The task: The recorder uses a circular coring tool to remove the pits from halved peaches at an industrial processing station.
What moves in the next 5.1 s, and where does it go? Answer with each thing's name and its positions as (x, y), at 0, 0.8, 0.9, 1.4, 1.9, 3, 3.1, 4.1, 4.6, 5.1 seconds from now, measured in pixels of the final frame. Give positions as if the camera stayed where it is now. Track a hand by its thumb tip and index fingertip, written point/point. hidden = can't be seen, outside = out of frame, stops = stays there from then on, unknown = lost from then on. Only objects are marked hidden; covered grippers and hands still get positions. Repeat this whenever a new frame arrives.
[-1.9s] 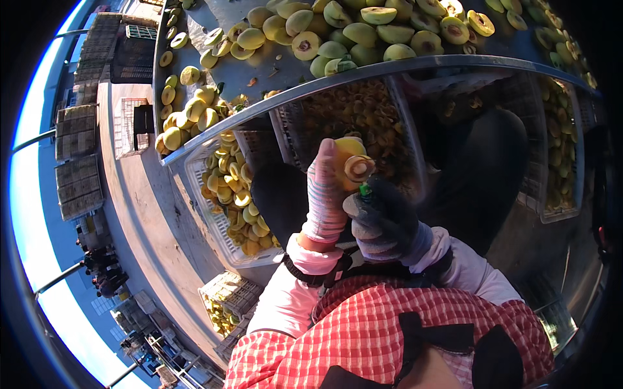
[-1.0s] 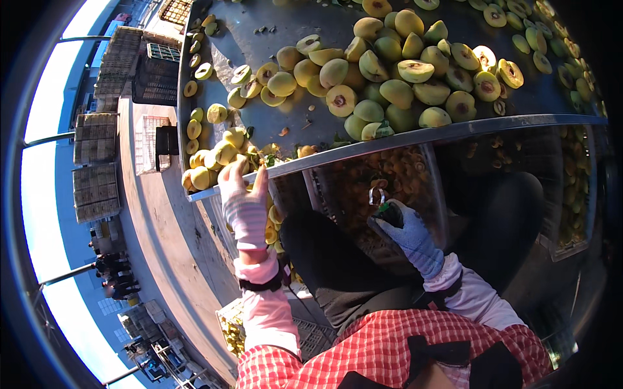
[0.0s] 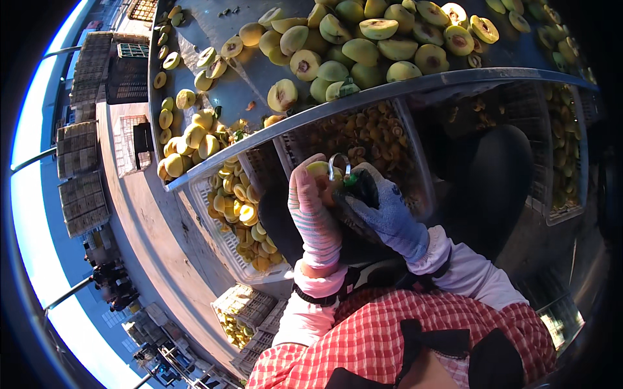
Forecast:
green-handled ring coring tool: (349, 178) (362, 201) (362, 202) (365, 203) (373, 201) (369, 204) (363, 203) (355, 188) (369, 219) (353, 212)
green-yellow peach half: (321, 177) (346, 186) (348, 188) (352, 189) (362, 191) (302, 202) (245, 217) hidden hidden hidden
yellow peach half: (282, 94) (282, 94) (282, 94) (282, 94) (282, 94) (282, 94) (282, 94) (340, 169) (359, 186) (320, 214)
left hand: (305, 171)/(317, 155) (314, 174)/(339, 160) (318, 174)/(340, 162) (324, 178)/(342, 166) (350, 170)/(366, 166) (277, 189)/(298, 182) (231, 207)/(243, 196) (313, 154)/(332, 146) (345, 166)/(365, 166) (306, 188)/(323, 192)
right hand: (341, 195)/(345, 180) (360, 211)/(365, 194) (362, 212)/(366, 195) (368, 214)/(365, 191) (372, 217)/(370, 193) (379, 189)/(375, 228) (374, 189)/(370, 225) (351, 198)/(354, 180) (378, 209)/(354, 237) (364, 219)/(355, 199)

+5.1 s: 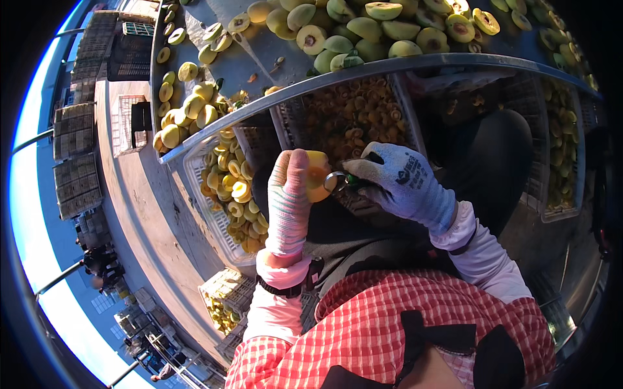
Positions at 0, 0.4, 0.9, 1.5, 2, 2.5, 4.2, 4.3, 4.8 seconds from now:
green-handled ring coring tool: (349, 180) (335, 175) (362, 149) (352, 148) (370, 95) (364, 120) (347, 184) (347, 186) hidden
yellow peach half: (314, 176) (310, 191) hidden hidden hidden hidden hidden hidden hidden
yellow peach half: hidden hidden hidden hidden (341, 98) (344, 151) (347, 155) (342, 156) hidden
yellow peach half: (238, 23) (238, 23) (238, 23) (265, 30) (267, 52) stops
left hand: (301, 149)/(319, 158) (295, 166)/(313, 177) (225, 179)/(209, 173) (261, 20)/(248, 13) (368, 142)/(338, 66) (337, 124)/(352, 129) (326, 133)/(347, 140) (321, 134)/(342, 140) (229, 161)/(209, 161)
right hand: (359, 189)/(351, 166) (349, 182)/(337, 159) (362, 155)/(369, 142) (350, 155)/(356, 140) (352, 110)/(345, 111) (361, 134)/(360, 129) (366, 168)/(362, 204) (363, 171)/(357, 207) (401, 138)/(395, 154)

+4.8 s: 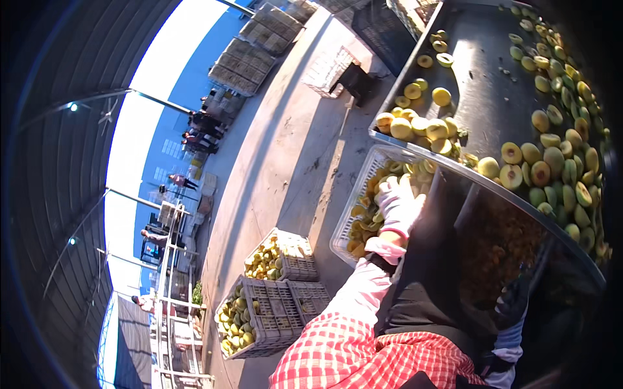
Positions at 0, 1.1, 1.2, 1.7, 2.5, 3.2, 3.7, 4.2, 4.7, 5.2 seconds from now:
green-handled ring coring tool: hidden (504, 265) (506, 267) (508, 274) (493, 278) (497, 271) (535, 253) (526, 257) (504, 276) (506, 278)
green-yellow peach half: hidden (517, 252) (519, 254) (524, 262) (509, 268) hidden hidden hidden hidden hidden
large yellow peach half: (513, 176) (513, 176) (513, 176) (513, 176) (513, 176) (513, 176) (523, 216) (504, 245) (506, 257) (514, 261)
left hand: (427, 190)/(412, 175) (506, 235)/(513, 231) (507, 236)/(514, 232) (511, 246)/(515, 237) (501, 246)/(507, 252) (436, 193)/(425, 177) (519, 221)/(536, 198) (505, 232)/(509, 239) (504, 246)/(507, 250) (513, 251)/(514, 246)
right hand: (521, 276)/(511, 283) (500, 276)/(511, 263) (501, 278)/(512, 265) (501, 284)/(506, 272) (499, 279)/(492, 294) (503, 272)/(492, 285) (533, 256)/(519, 260) (515, 263)/(522, 250) (498, 281)/(503, 273) (501, 286)/(505, 273)

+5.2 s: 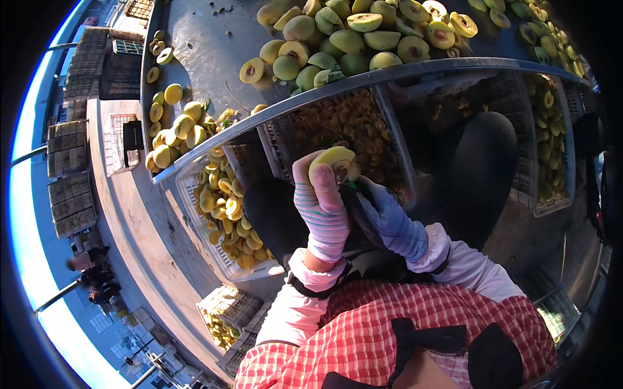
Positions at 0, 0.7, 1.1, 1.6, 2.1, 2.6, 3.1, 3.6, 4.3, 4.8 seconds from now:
green-handled ring coring tool: (350, 183) (340, 200) (346, 191) (334, 183) (352, 157) (359, 132) (334, 172) (350, 168) (335, 152) (328, 184)
large yellow peach half: (332, 166) (340, 176) (299, 190) (306, 189) hidden hidden hidden hidden hidden hidden
yellow peach half: (252, 71) (252, 71) (252, 71) (252, 71) (252, 71) (292, 96) (327, 151) hidden hidden hidden
green peach half: (286, 67) (286, 67) (286, 67) (286, 67) (286, 67) (286, 67) (286, 67) (286, 67) (321, 138) (325, 168)
left hand: (317, 162)/(324, 149) (316, 161)/(337, 161) (281, 173)/(301, 172) (288, 174)/(311, 176) (231, 174)/(216, 171) (299, 83)/(294, 71) (309, 134)/(328, 131) (228, 167)/(216, 167) (308, 118)/(316, 125) (306, 149)/(332, 150)
right hand: (350, 197)/(344, 179) (353, 187)/(354, 217) (352, 196)/(348, 178) (349, 189)/(339, 167) (360, 171)/(360, 143) (362, 142)/(358, 132) (337, 179)/(333, 178) (358, 159)/(352, 184) (341, 165)/(340, 150) (334, 188)/(327, 208)

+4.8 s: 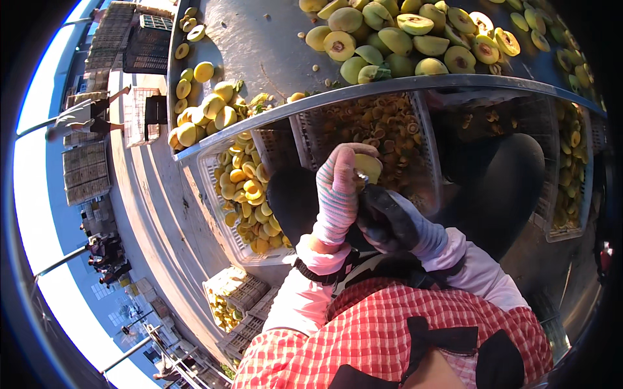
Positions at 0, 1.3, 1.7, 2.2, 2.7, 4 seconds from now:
green-handled ring coring tool: (362, 185) (382, 165) (387, 178) (392, 175) (398, 141) (407, 166)
yellow peach half with red pit: (339, 46) (374, 143) (392, 162) hidden hidden hidden
green peach half with leaf: (373, 75) (373, 75) (373, 75) (373, 75) (360, 69) hidden
small green peach half: (369, 54) (369, 54) (369, 54) (369, 54) (354, 50) (356, 45)
left hand: (347, 148)/(370, 151) (353, 123)/(370, 127) (377, 138)/(391, 149) (256, 154)/(239, 152) (368, 64)/(360, 50) (245, 180)/(242, 176)
right hand: (369, 190)/(358, 209) (381, 176)/(385, 155) (392, 187)/(374, 212) (400, 166)/(393, 193) (406, 145)/(387, 167) (414, 157)/(406, 182)

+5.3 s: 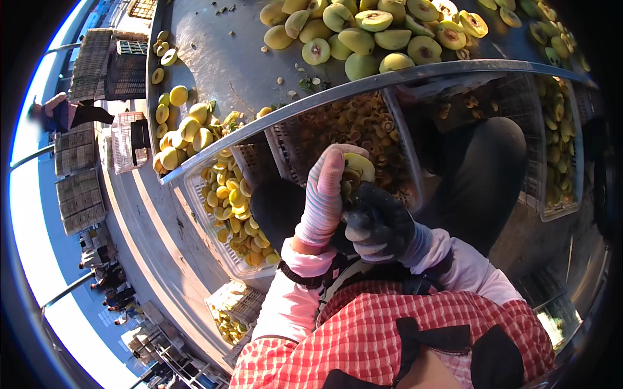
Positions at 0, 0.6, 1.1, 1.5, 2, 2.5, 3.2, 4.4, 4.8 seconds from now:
green-handled ring coring tool: (351, 196) (360, 158) (351, 156) (345, 180) (347, 183) (353, 200) (356, 199) (355, 206) (357, 198)
small green peach half: (315, 52) (315, 52) (338, 133) (336, 165) (336, 172) (352, 186) (331, 195) (358, 194) hidden
left hand: (337, 150)/(358, 152) (300, 73)/(280, 68) (318, 114)/(326, 109) (315, 149)/(332, 145) (319, 160)/(331, 153) (345, 168)/(355, 175) (302, 182)/(331, 168) (346, 177)/(359, 182) (226, 216)/(226, 208)
right hand: (362, 190)/(356, 215) (369, 159)/(356, 181) (360, 166)/(356, 148) (350, 200)/(350, 170) (349, 196)/(341, 185) (356, 215)/(352, 215) (353, 213)/(353, 202) (360, 203)/(360, 237) (367, 183)/(365, 217)

